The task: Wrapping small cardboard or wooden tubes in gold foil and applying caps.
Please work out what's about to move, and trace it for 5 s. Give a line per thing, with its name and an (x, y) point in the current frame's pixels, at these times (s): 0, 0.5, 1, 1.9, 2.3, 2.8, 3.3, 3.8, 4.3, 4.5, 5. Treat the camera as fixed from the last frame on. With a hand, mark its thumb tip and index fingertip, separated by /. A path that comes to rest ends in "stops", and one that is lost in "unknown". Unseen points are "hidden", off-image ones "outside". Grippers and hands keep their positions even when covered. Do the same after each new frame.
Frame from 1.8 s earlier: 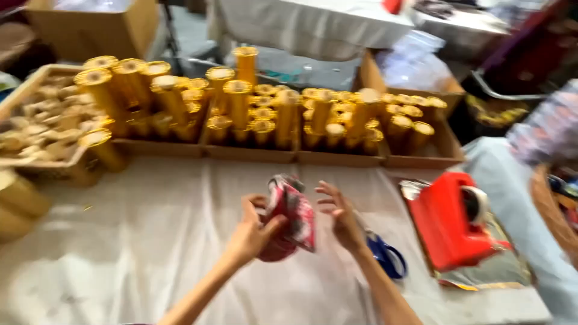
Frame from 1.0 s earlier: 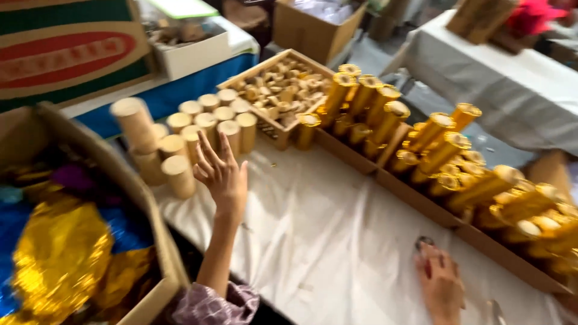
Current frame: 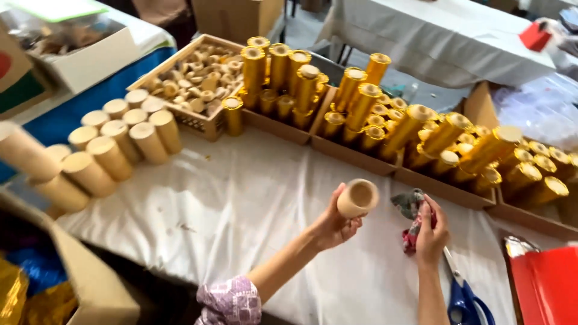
red and grey cloth: (415, 219) (413, 218) (428, 209) (381, 217) (399, 218) (398, 222) (408, 226) (431, 224) (381, 229) (387, 233) (379, 228)
plain wooden tube: (357, 200) (348, 208) (380, 215) (373, 220) (385, 226) (385, 226) (379, 219) (373, 227) (373, 240) (380, 237) hidden
left hand: (343, 187)/(363, 204) (324, 182)/(361, 198) (362, 225)/(364, 192) (364, 230)/(350, 177) (363, 235)/(364, 194) (367, 238)/(362, 196) (378, 228)/(358, 195) (351, 236)/(358, 200) (368, 248)/(365, 200) (371, 249)/(365, 203) (363, 247)/(366, 204)
right hand: (427, 205)/(427, 197) (421, 206)/(422, 198) (416, 216)/(445, 207) (369, 218)/(382, 207) (392, 209)/(404, 218) (396, 209)/(402, 213) (417, 205)/(414, 217) (452, 213)/(440, 217) (366, 226)/(380, 220) (378, 226)/(391, 224) (367, 225)/(378, 221)

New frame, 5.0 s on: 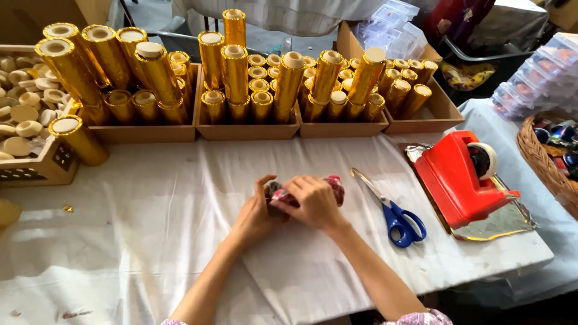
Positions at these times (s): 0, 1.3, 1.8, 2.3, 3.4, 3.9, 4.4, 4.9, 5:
red and grey cloth: (291, 193) (316, 178) (289, 196) (311, 184) (290, 193) (313, 183) (317, 178) (336, 169) (338, 168)
plain wooden tube: hidden (275, 188) (279, 208) (293, 197) (279, 203) (297, 199) (267, 191) (290, 186) (301, 187)
left hand: (287, 217)/(272, 176) (282, 192)/(255, 174) (292, 213)/(265, 173) (285, 213)/(271, 186) (286, 212)/(271, 192) (289, 216)/(274, 194) (284, 199)/(267, 172) (287, 208)/(279, 171) (286, 212)/(285, 175)
right hand: (278, 197)/(287, 187) (312, 162)/(320, 169) (287, 186)/(295, 175) (302, 169)/(311, 170) (276, 197)/(286, 185) (305, 164)/(309, 166) (315, 157)/(323, 159) (345, 148)/(342, 149) (349, 148)/(344, 150)

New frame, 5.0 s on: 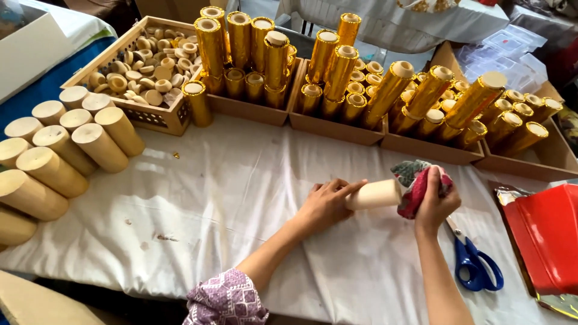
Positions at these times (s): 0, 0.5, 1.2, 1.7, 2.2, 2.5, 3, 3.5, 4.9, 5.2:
red and grey cloth: (417, 187) (357, 197) (393, 189) (404, 188) (352, 199) (383, 188) (388, 188) (405, 191) (392, 186) (340, 199)
plain wooden tube: (374, 195) (372, 197) (368, 200) (362, 200) (361, 199) (361, 199) (356, 196) (369, 201) (341, 202) (348, 199)
left hand: (352, 214)/(362, 179) (345, 208)/(339, 175) (360, 212)/(350, 184) (357, 214)/(347, 177) (352, 215)/(339, 175) (353, 213)/(346, 180) (365, 207)/(347, 180) (352, 213)/(358, 183) (347, 184)/(337, 164) (332, 177)/(327, 164)
right hand: (436, 169)/(429, 170) (347, 196)/(358, 182) (398, 169)/(401, 173) (414, 169)/(415, 173) (345, 194)/(352, 183) (382, 170)/(385, 171) (398, 169)/(400, 172) (413, 184)/(416, 181) (397, 178)/(402, 176) (333, 202)/(342, 185)

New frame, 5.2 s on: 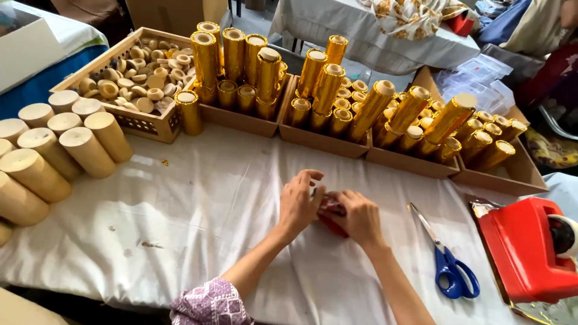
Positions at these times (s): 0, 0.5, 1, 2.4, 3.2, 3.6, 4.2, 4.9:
red and grey cloth: (331, 210) (368, 201) (369, 201) (367, 200) (370, 200) (382, 200) (397, 192) (372, 194)
plain wooden tube: (339, 210) (348, 207) (355, 216) (343, 197) (353, 206) (355, 216) (355, 208) (353, 213)
left hand: (324, 189)/(319, 175) (343, 221)/(337, 197) (349, 231)/(339, 206) (341, 211)/(337, 189) (343, 218)/(336, 192) (343, 227)/(345, 199) (347, 221)/(342, 195) (341, 226)/(343, 199)
right hand: (324, 213)/(333, 197) (358, 189)/(371, 190) (368, 184)/(376, 189) (374, 190)/(378, 189) (365, 188)/(369, 188) (392, 183)/(385, 199) (412, 186)/(401, 182) (373, 174)/(378, 183)

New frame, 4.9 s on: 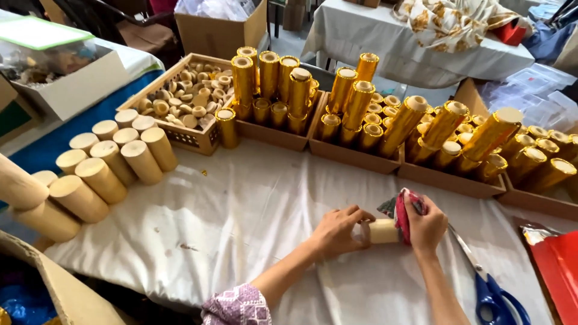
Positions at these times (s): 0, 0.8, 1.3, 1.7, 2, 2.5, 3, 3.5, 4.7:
red and grey cloth: (404, 214) (404, 217) (412, 215) (369, 222) (394, 223) (372, 227) (390, 219) (397, 218) (408, 221)
plain wooden tube: (382, 232) (382, 230) (364, 224) (368, 225) (371, 226) (373, 230) (376, 234) (379, 228) (378, 227)
left hand: (369, 243)/(373, 216) (374, 243)/(360, 208) (369, 239)/(362, 198) (367, 233)/(357, 197) (356, 242)/(360, 206) (361, 233)/(355, 207) (371, 250)/(366, 222) (370, 245)/(364, 221) (379, 238)/(369, 210)
right hand: (405, 193)/(410, 203) (407, 198)/(408, 204) (418, 201)/(426, 202) (379, 211)/(381, 205) (391, 211)/(399, 207) (368, 222)/(374, 212) (391, 205)/(399, 205) (397, 204)/(403, 203) (416, 201)/(413, 213)

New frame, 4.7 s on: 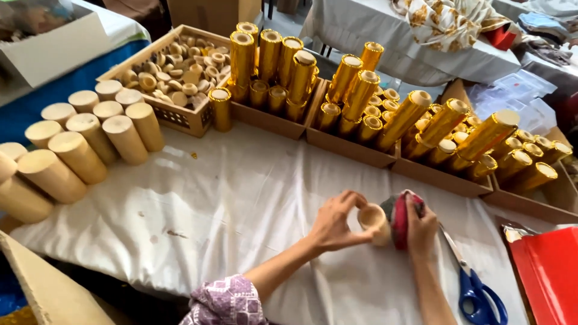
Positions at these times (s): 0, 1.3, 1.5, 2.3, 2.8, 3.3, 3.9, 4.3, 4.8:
red and grey cloth: (401, 217) (372, 222) (390, 219) (399, 213) (397, 215) (362, 223) (370, 223) (384, 219) (378, 216)
plain wooden tube: (375, 224) (358, 228) (371, 226) (375, 227) (367, 215) (352, 230) (353, 226) hidden hidden
left hand: (375, 235)/(366, 206) (365, 241)/(360, 194) (366, 241)/(363, 196) (365, 243)/(363, 205) (372, 230)/(362, 198) (348, 205)/(347, 199) (361, 238)/(358, 213) (360, 230)/(352, 222) (369, 247)/(361, 219)
right hand: (410, 197)/(407, 209) (364, 219)/(377, 212) (383, 209)/(395, 207) (405, 196)/(400, 204) (406, 196)/(407, 203) (368, 214)/(373, 207) (374, 214)/(383, 210) (372, 216)/(383, 206) (376, 203)/(387, 202)

